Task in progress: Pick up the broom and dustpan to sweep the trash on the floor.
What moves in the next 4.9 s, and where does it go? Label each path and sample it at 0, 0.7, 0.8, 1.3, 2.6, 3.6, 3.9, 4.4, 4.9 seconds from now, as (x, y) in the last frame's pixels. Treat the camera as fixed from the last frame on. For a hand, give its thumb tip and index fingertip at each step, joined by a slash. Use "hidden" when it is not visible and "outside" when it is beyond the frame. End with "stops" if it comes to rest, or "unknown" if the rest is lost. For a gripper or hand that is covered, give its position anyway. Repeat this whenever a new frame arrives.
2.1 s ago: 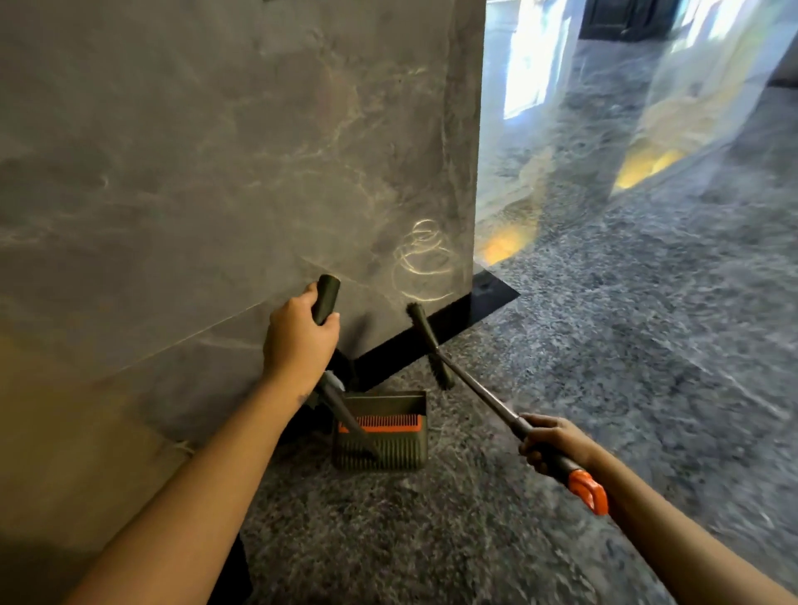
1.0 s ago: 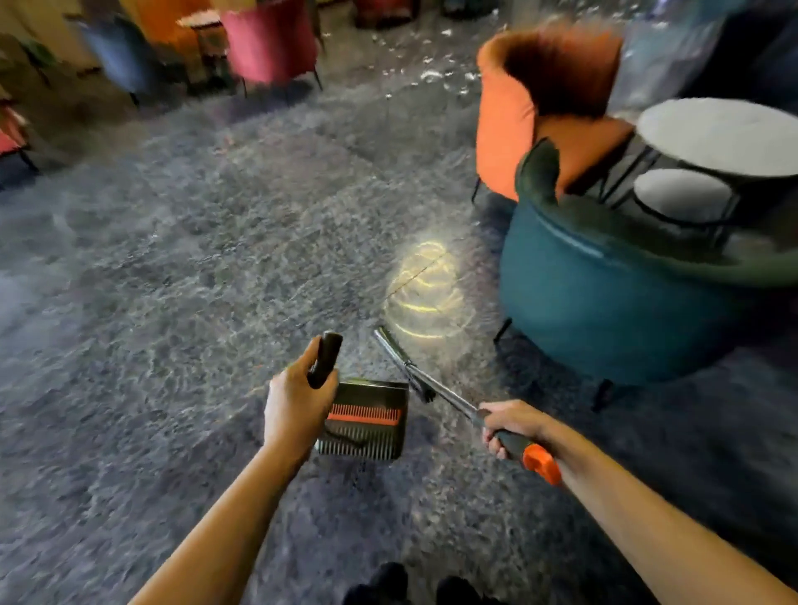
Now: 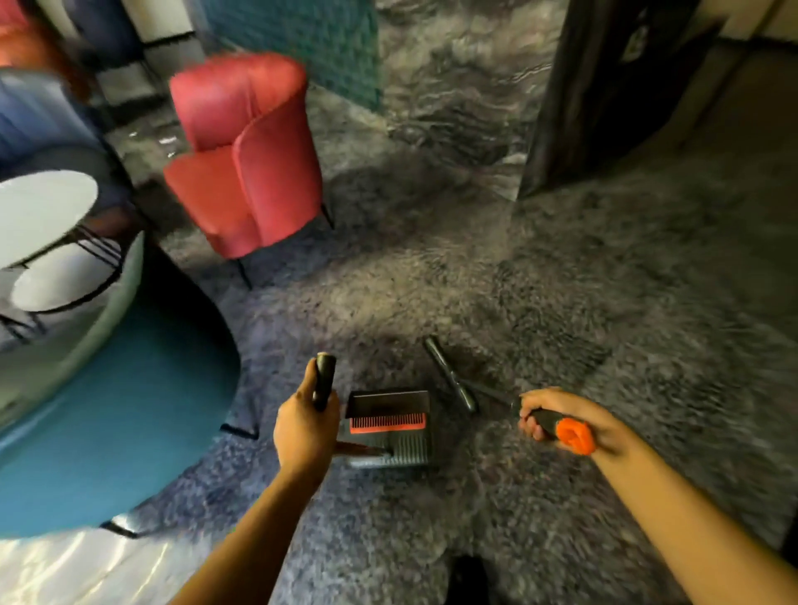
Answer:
broom with orange-tipped handle: (480, 389) (471, 183) (463, 157) (437, 84) (324, 16) outside (243, 5) (246, 20) (245, 11)
long-handled dustpan with orange comb: (385, 428) (415, 189) (408, 160) (396, 85) (302, 13) (240, 13) (234, 13) stops
white paper scrap: hidden hidden hidden hidden (260, 105) (260, 105) (260, 105) (248, 67) (231, 16)
left hand: (332, 391)/(314, 353) (388, 154)/(375, 138) (383, 129)/(372, 115) (375, 61)/(365, 50) (282, 1)/outside (227, 11)/(219, 7) (218, 12)/(211, 8) stops
right hand: (519, 415)/(522, 413) (488, 187)/(491, 182) (480, 164)/(483, 158) (447, 83)/(446, 77) (331, 12)/(332, 12) outside (252, 10)/(251, 5) (260, 15)/(257, 23) (257, 3)/(252, 10)

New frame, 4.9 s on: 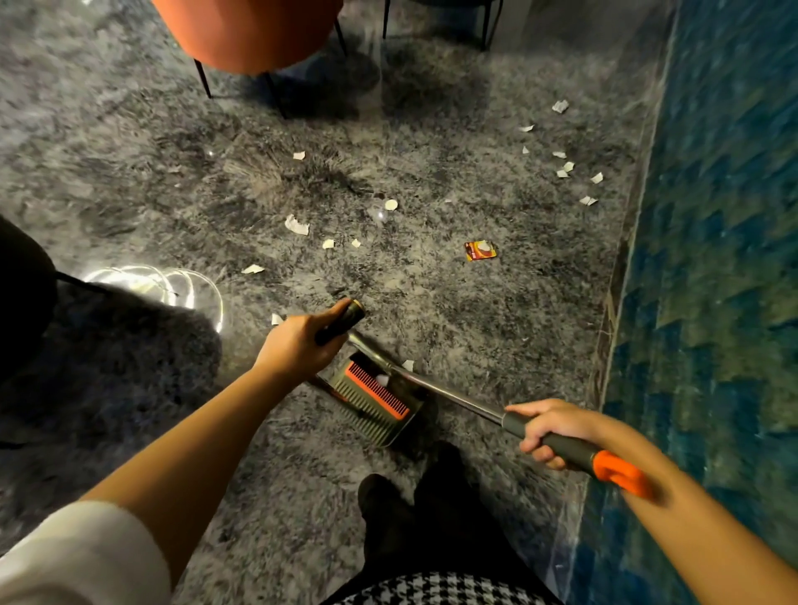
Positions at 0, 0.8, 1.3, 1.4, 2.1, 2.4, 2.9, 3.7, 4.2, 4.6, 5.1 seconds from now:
broom with orange-tipped handle: (459, 399) (437, 363) (448, 334) (448, 334) (460, 347) (458, 350) (455, 357) (315, 278) (209, 273) (158, 302) (122, 252)
long-handled dustpan with orange comb: (373, 399) (353, 388) (352, 390) (353, 391) (355, 399) (356, 401) (361, 403) (200, 369) (80, 330) (56, 324) (27, 323)
white paper scrap: (408, 365) (408, 365) (408, 365) (408, 365) (408, 365) (408, 365) (359, 385) (190, 353) (79, 313) (57, 308) (25, 308)
white paper scrap: (253, 268) (253, 268) (253, 268) (253, 268) (253, 268) (253, 268) (253, 268) (253, 268) (253, 268) (6, 272) outside
left hand: (345, 335)/(348, 294) (346, 319)/(354, 282) (334, 325)/(341, 287) (338, 327)/(345, 289) (338, 332)/(347, 294) (346, 333)/(355, 295) (344, 334)/(351, 295) (105, 331)/(81, 292) (32, 285)/(28, 249) (8, 266)/(7, 232) outside
right hand: (527, 443)/(496, 410) (479, 405)/(459, 376) (508, 373)/(495, 350) (501, 379)/(491, 356) (545, 376)/(530, 354) unknown

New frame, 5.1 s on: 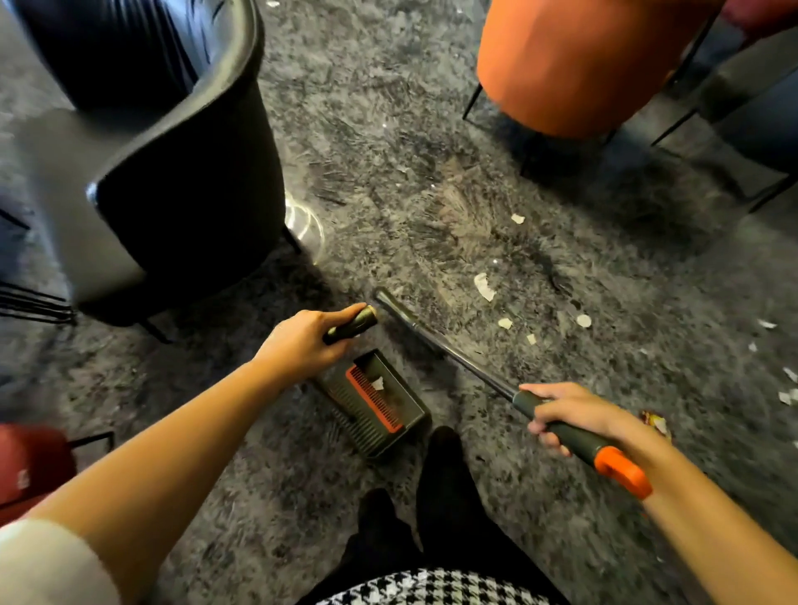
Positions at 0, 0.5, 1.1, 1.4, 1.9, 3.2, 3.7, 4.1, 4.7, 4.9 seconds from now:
broom with orange-tipped handle: (474, 365) (424, 304) (411, 393) (431, 415) (555, 343) (520, 194) (488, 163) (527, 140) (615, 118) (607, 123)
long-handled dustpan with orange comb: (373, 403) (325, 386) (318, 403) (322, 417) (411, 325) (470, 138) (454, 140) (461, 129) (529, 79) (542, 71)
white paper scrap: (378, 384) (321, 370) (315, 382) (318, 389) (406, 311) (476, 155) (470, 149) (465, 143) (523, 100) (535, 93)
white paper scrap: (366, 331) (351, 323) hidden hidden hidden hidden hidden hidden hidden hidden
large white paper scrap: (484, 287) (484, 287) (484, 287) (484, 287) (484, 287) (518, 157) hidden hidden hidden hidden
small white paper scrap: (531, 338) (531, 338) (531, 338) (531, 338) (531, 338) (524, 172) hidden hidden hidden hidden
left hand: (357, 338)/(368, 297) (279, 334)/(269, 294) (278, 330)/(271, 290) (285, 333)/(279, 292) (407, 244)/(414, 207) (504, 98)/(530, 94) (496, 97)/(518, 92) (498, 68)/(519, 58) (543, 38)/(563, 26) (554, 33)/(574, 25)
right hand: (533, 419)/(513, 379) (455, 341)/(443, 320) (468, 447)/(447, 402) (510, 469)/(485, 417) (594, 409)/(578, 386) (495, 225)/(502, 212) (484, 195)/(488, 186) (521, 168)/(527, 161) (604, 141)/(606, 138) (597, 144)/(593, 146)

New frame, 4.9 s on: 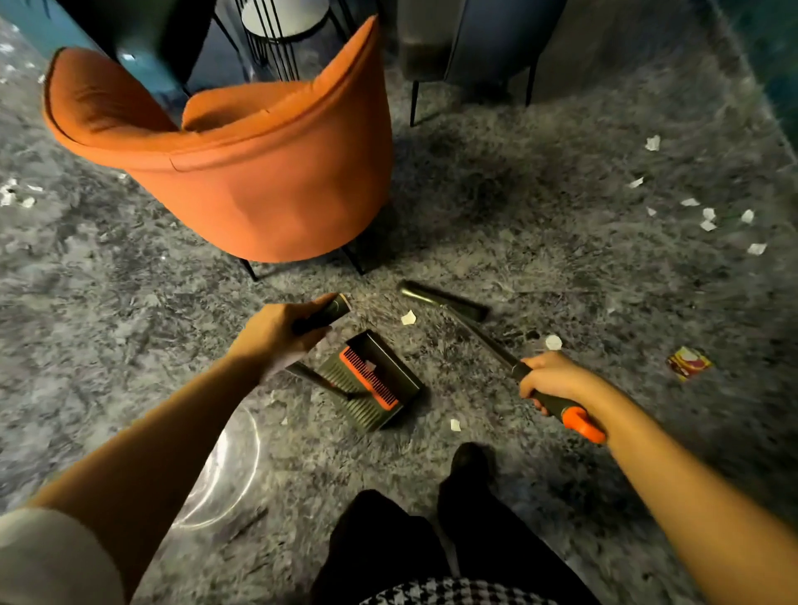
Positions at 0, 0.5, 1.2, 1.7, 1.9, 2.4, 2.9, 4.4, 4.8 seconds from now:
broom with orange-tipped handle: (493, 346) (393, 423) (395, 509) (335, 518) (353, 520) (550, 455) (732, 354) outside outside
long-handled dustpan with orange comb: (368, 382) (305, 372) (286, 410) (298, 435) (300, 435) (402, 388) (568, 292) (743, 255) outside
left hand: (325, 325)/(332, 288) (293, 277)/(305, 247) (305, 356)/(336, 332) (336, 368)/(368, 347) (339, 362)/(372, 342) (445, 295)/(477, 270) (585, 231)/(611, 208) outside outside
right hand: (525, 399)/(515, 391) (430, 511)/(423, 480) (372, 602)/(371, 591) outside/(322, 586) outside/(355, 591) (547, 541)/(544, 524) (716, 411)/(725, 411) outside outside

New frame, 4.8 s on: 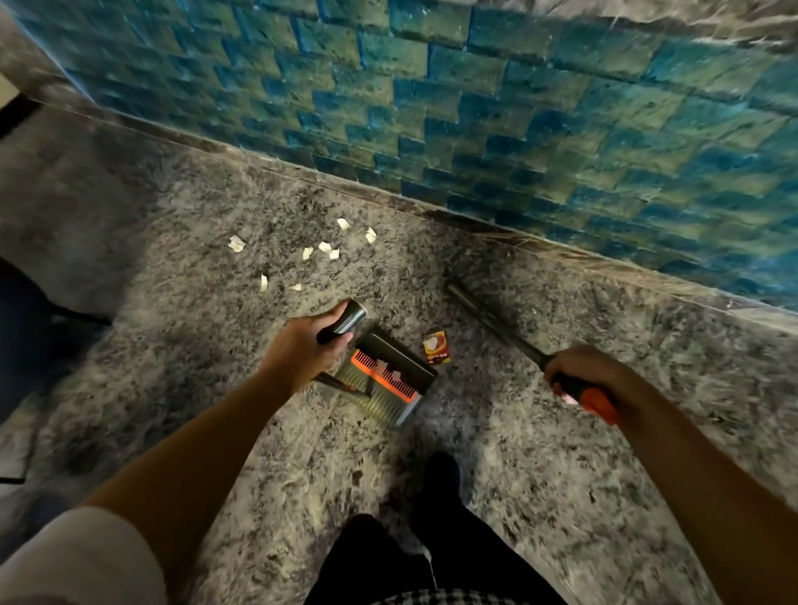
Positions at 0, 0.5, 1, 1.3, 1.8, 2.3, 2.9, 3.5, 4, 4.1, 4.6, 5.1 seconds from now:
broom with orange-tipped handle: (521, 343) (450, 350) (375, 284) (348, 214) (311, 139) (264, 166) (244, 179) (199, 137) (149, 142) (144, 150) (116, 181) (94, 192)
long-handled dustpan with orange comb: (383, 378) (376, 351) (290, 333) (230, 298) (214, 213) (201, 206) (188, 228) (147, 231) (113, 222) (110, 230) (96, 234) (91, 263)
orange snack wrapper: (435, 347) (410, 338) hidden hidden hidden hidden hidden hidden hidden hidden hidden hidden
crumpled white paper scrap: (237, 243) (237, 243) (237, 243) (237, 243) (237, 243) (237, 243) (237, 243) (237, 243) (237, 243) (237, 243) (81, 214) (81, 229)
white paper scrap: (307, 253) (307, 253) (307, 253) (307, 253) (307, 253) (214, 161) hidden hidden hidden hidden hidden hidden
white paper scrap: (370, 234) (370, 234) (370, 234) (370, 234) (370, 234) (236, 160) hidden hidden hidden hidden hidden hidden
left hand: (347, 335)/(340, 299) (353, 290)/(352, 255) (247, 267)/(245, 234) (186, 254)/(180, 224) (169, 189)/(155, 167) (152, 174)/(140, 153) (146, 188)/(134, 166) (77, 223)/(54, 210) (48, 239)/(13, 233) (40, 250)/(2, 249) (18, 270)/outside outside
right hand: (546, 383)/(548, 387) (496, 395)/(485, 393) (421, 309)/(412, 304) (387, 239)/(381, 239) (337, 159)/(332, 152) (294, 179)/(288, 184) (286, 164)/(276, 176) (227, 134)/(233, 142) (185, 150)/(177, 141) (182, 159)/(172, 151) (149, 159)/(146, 171) (141, 178)/(132, 176)

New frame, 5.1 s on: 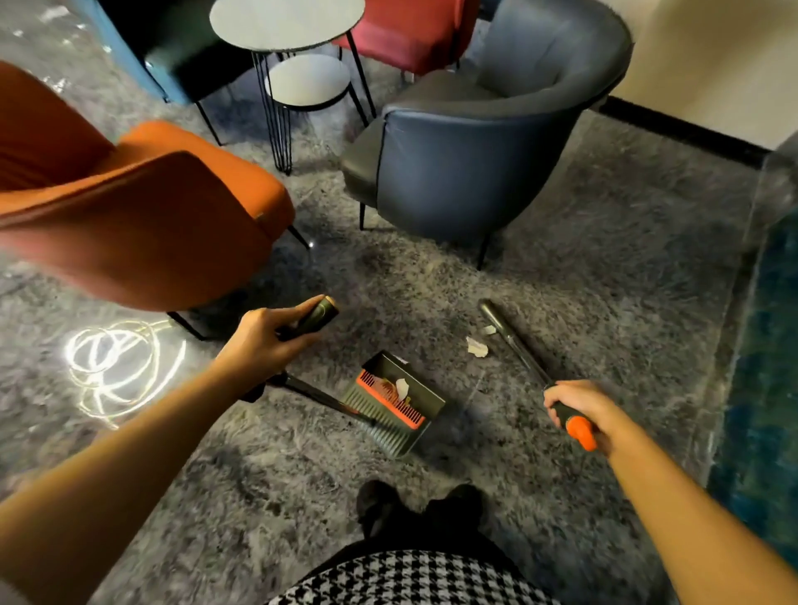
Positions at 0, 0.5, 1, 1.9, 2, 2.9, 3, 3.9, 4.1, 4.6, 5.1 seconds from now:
broom with orange-tipped handle: (526, 359) (421, 395) (351, 438) (322, 392) (307, 406) outside hidden hidden hidden hidden hidden
long-handled dustpan with orange comb: (390, 404) (285, 457) (244, 463) (227, 484) (220, 496) outside hidden hidden hidden hidden hidden
crumpled white paper scrap: (476, 347) (399, 370) (283, 427) (238, 465) (229, 477) hidden hidden hidden hidden hidden hidden
left hand: (319, 338)/(320, 296) (215, 398)/(214, 356) (205, 391)/(203, 353) (146, 468)/(114, 434) (127, 498)/(83, 471) unknown
right hand: (552, 411)/(550, 406) (438, 446)/(435, 441) (395, 473)/(385, 438) (354, 412)/(350, 413) (349, 422)/(344, 422) outside outside unknown

